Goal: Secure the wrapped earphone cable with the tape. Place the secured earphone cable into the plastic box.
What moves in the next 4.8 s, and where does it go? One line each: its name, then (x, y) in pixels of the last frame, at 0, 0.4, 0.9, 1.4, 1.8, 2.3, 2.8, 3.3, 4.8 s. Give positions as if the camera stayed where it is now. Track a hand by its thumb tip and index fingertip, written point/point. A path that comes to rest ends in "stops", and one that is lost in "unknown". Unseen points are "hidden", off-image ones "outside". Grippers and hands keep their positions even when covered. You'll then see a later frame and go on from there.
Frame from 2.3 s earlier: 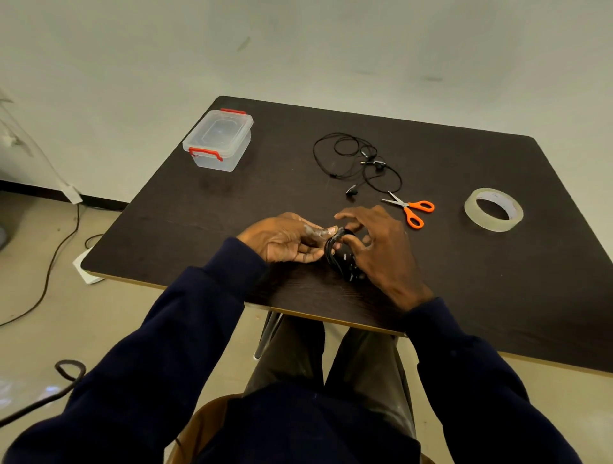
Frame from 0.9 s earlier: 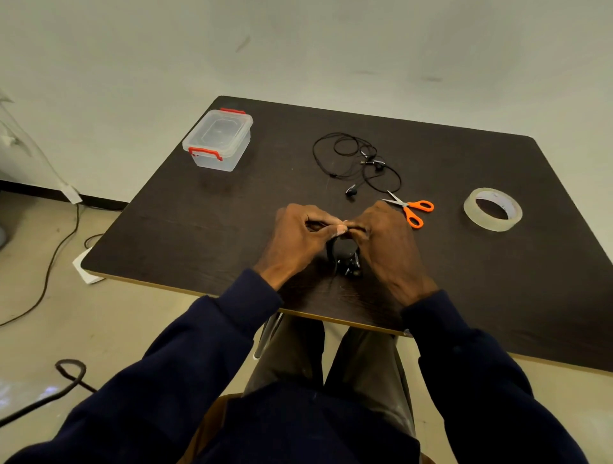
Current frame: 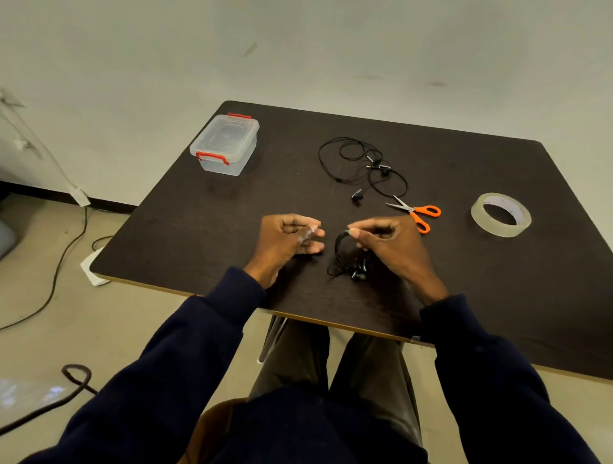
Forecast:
black wired earphones: (350, 256) (337, 235) (295, 204) (284, 190) (305, 200) (375, 271) (400, 261) (398, 267) (398, 248)
clear plastic box with red latches: (226, 155) (226, 155) (226, 155) (228, 149) (259, 174) (322, 224) (334, 229) (332, 229) (330, 236)
clear plastic lid: (225, 136) (225, 136) (225, 136) (226, 137) (255, 161) (322, 210) (334, 216) (332, 215) (329, 189)
left hand: (313, 230)/(316, 225) (287, 201)/(288, 204) (250, 177)/(234, 183) (250, 162)/(199, 141) (257, 194)/(220, 150) (298, 239)/(286, 181) (305, 251)/(296, 193) (283, 207)/(286, 198) (314, 196)/(313, 178)
right hand: (353, 232)/(351, 226) (345, 213)/(343, 210) (304, 184)/(300, 181) (295, 171)/(293, 169) (318, 181)/(315, 180) (382, 246)/(375, 246) (400, 235)/(398, 233) (383, 216)/(374, 212) (392, 259)/(391, 237)

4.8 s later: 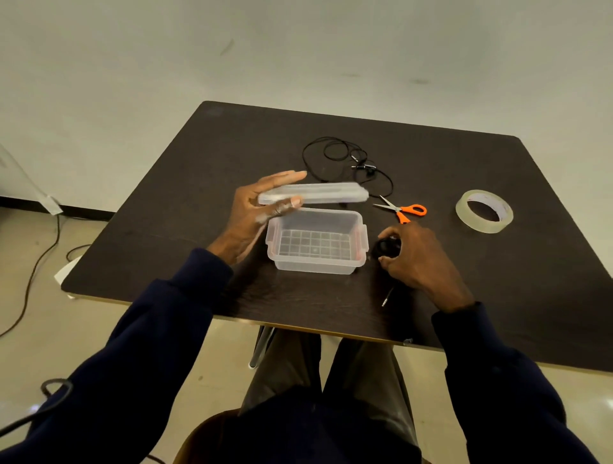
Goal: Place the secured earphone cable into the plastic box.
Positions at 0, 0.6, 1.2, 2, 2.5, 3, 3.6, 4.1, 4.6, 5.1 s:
black wired earphones: (386, 251) (377, 215) (310, 217) (312, 239) (311, 243) (249, 194) stops
clear plastic box with red latches: (317, 241) (317, 241) (319, 242) (320, 242) (320, 242) (326, 241) (319, 234) (309, 231) (286, 225) (259, 204)
clear plastic lid: (314, 193) (254, 208) (260, 202) (260, 202) (260, 202) (260, 202) (254, 200) (254, 202) (273, 187) (266, 169)
left hand: (300, 201)/(298, 181) (236, 190)/(223, 207) (291, 274)/(282, 209) (302, 263)/(292, 202) (301, 262)/(291, 203) (300, 265)/(288, 203) (255, 225)/(255, 218) (230, 232)/(242, 222) (233, 210)/(251, 203) (232, 173)/(237, 170)
right hand: (380, 260)/(379, 238) (371, 194)/(369, 185) (303, 204)/(302, 193) (321, 222)/(316, 218) (322, 237)/(315, 232) (352, 220)/(345, 215) (354, 214)/(358, 207) (341, 220)/(346, 219) (325, 218)/(338, 204) (296, 195)/(302, 196)

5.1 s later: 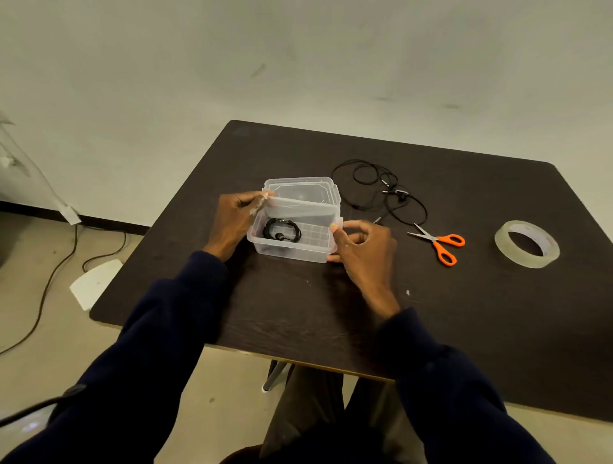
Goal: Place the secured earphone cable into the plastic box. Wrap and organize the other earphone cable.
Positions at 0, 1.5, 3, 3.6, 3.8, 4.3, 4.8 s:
black wired earphones: (378, 188) (389, 183) (431, 215) (428, 209) (438, 205) (473, 245) (445, 247)
clear plastic box with red latches: (293, 231) (288, 216) stops
clear plastic lid: (301, 194) (309, 185) stops
orange-handled scissors: (438, 242) (438, 242) (457, 245) (505, 242) (540, 240) stops
left hand: (266, 198)/(270, 194) (398, 239)/(398, 241) (377, 257)/(389, 263) (381, 251)/(399, 254) (380, 227)/(392, 224) (377, 219)/(387, 219) (380, 236)/(392, 239)
right hand: (334, 224)/(338, 225) (426, 208)/(424, 207) (430, 247)/(424, 229) (432, 220)/(423, 219) (418, 238)/(396, 256) (472, 211)/(453, 210) (424, 230)/(439, 175)

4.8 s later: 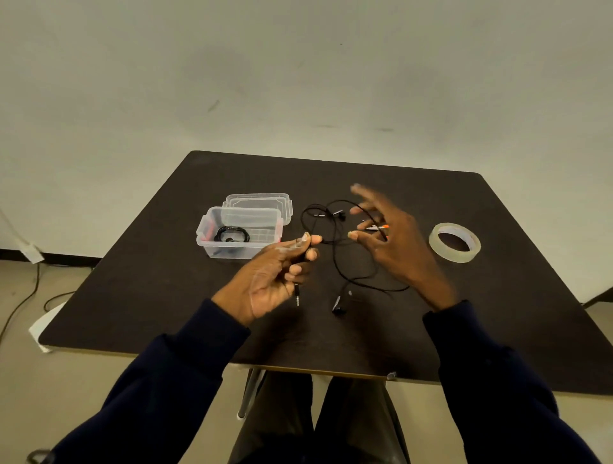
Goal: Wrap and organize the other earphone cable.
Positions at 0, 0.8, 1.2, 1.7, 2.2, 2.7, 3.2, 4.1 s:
black wired earphones: (338, 239) (334, 244) (324, 241) (326, 245) (326, 241) (323, 244) (320, 237) (318, 249)
left hand: (311, 241)/(321, 243) (304, 210)/(317, 200) (310, 221)/(312, 204) (313, 248)/(332, 260) (318, 241)/(337, 245) (308, 219)/(318, 207) (292, 207)/(301, 184) (316, 225)/(336, 228)
right hand: (351, 234)/(356, 186) (309, 271)/(302, 266) (319, 265)/(313, 264) (328, 247)/(324, 244) (331, 223)/(327, 220) (314, 275)/(302, 272) (312, 288)/(316, 296) (329, 221)/(323, 225)

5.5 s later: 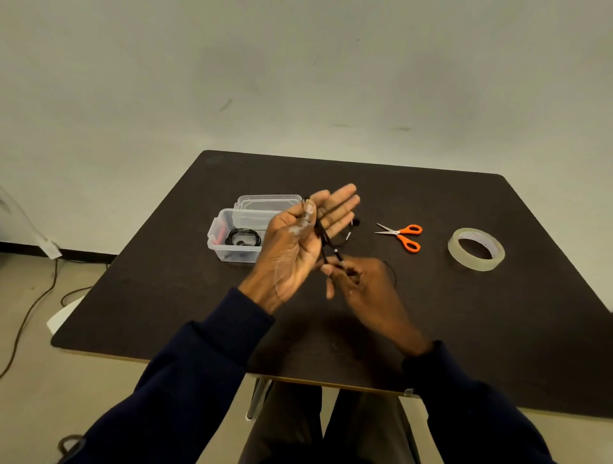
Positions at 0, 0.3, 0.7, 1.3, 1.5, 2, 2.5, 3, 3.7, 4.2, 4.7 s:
black wired earphones: (325, 238) (330, 240) (346, 260) (317, 229) (317, 238) (334, 269) (327, 255) (316, 252) (331, 278) (331, 269) (326, 261)
left hand: (320, 204)/(338, 200) (326, 223)/(341, 233) (343, 246)/(354, 276) (311, 197)/(330, 182) (314, 211)/(336, 205) (338, 243)/(355, 280) (324, 226)/(339, 227) (315, 222)/(336, 227) (335, 244)/(351, 267) (317, 236)/(309, 258) (313, 230)/(303, 258)
right hand: (327, 266)/(317, 277) (336, 269)/(334, 281) (360, 233)/(354, 228) (324, 266)/(308, 272) (323, 279)/(316, 293) (359, 244)/(352, 247) (343, 247)/(342, 273) (336, 284)/(330, 290) (347, 242)/(338, 244) (337, 256)/(327, 245) (335, 262)/(323, 249)

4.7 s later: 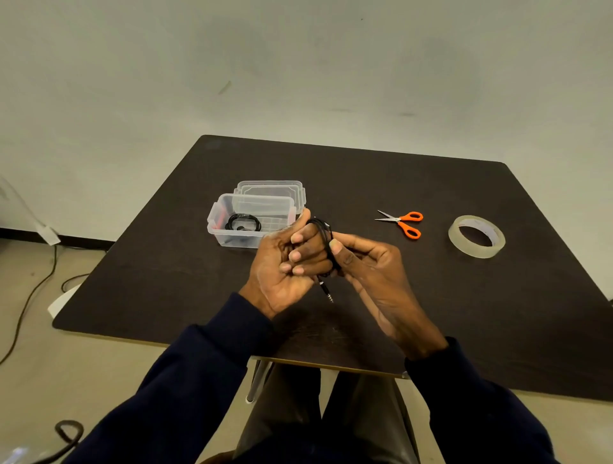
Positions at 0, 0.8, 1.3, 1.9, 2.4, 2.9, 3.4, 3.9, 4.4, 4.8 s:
black wired earphones: (328, 245) (334, 250) (330, 251) (332, 252) (331, 254) (338, 257) (340, 260) (337, 264) (343, 270) (342, 269)
left hand: (315, 213)/(305, 241) (324, 227)/(331, 255) (316, 226)/(326, 244) (323, 225)/(328, 244) (327, 227)/(334, 247) (337, 230)/(345, 249) (338, 236)/(343, 255) (334, 236)/(338, 258) (341, 245)/(341, 265) (342, 242)/(339, 262)
right hand: (337, 245)/(324, 233) (342, 249)/(336, 237) (351, 248)/(357, 232) (339, 266)/(339, 236) (334, 259)/(343, 246) (340, 262)/(335, 246) (345, 265)/(334, 257) (363, 263)/(350, 256) (362, 261)/(360, 256) (363, 254)/(360, 247)

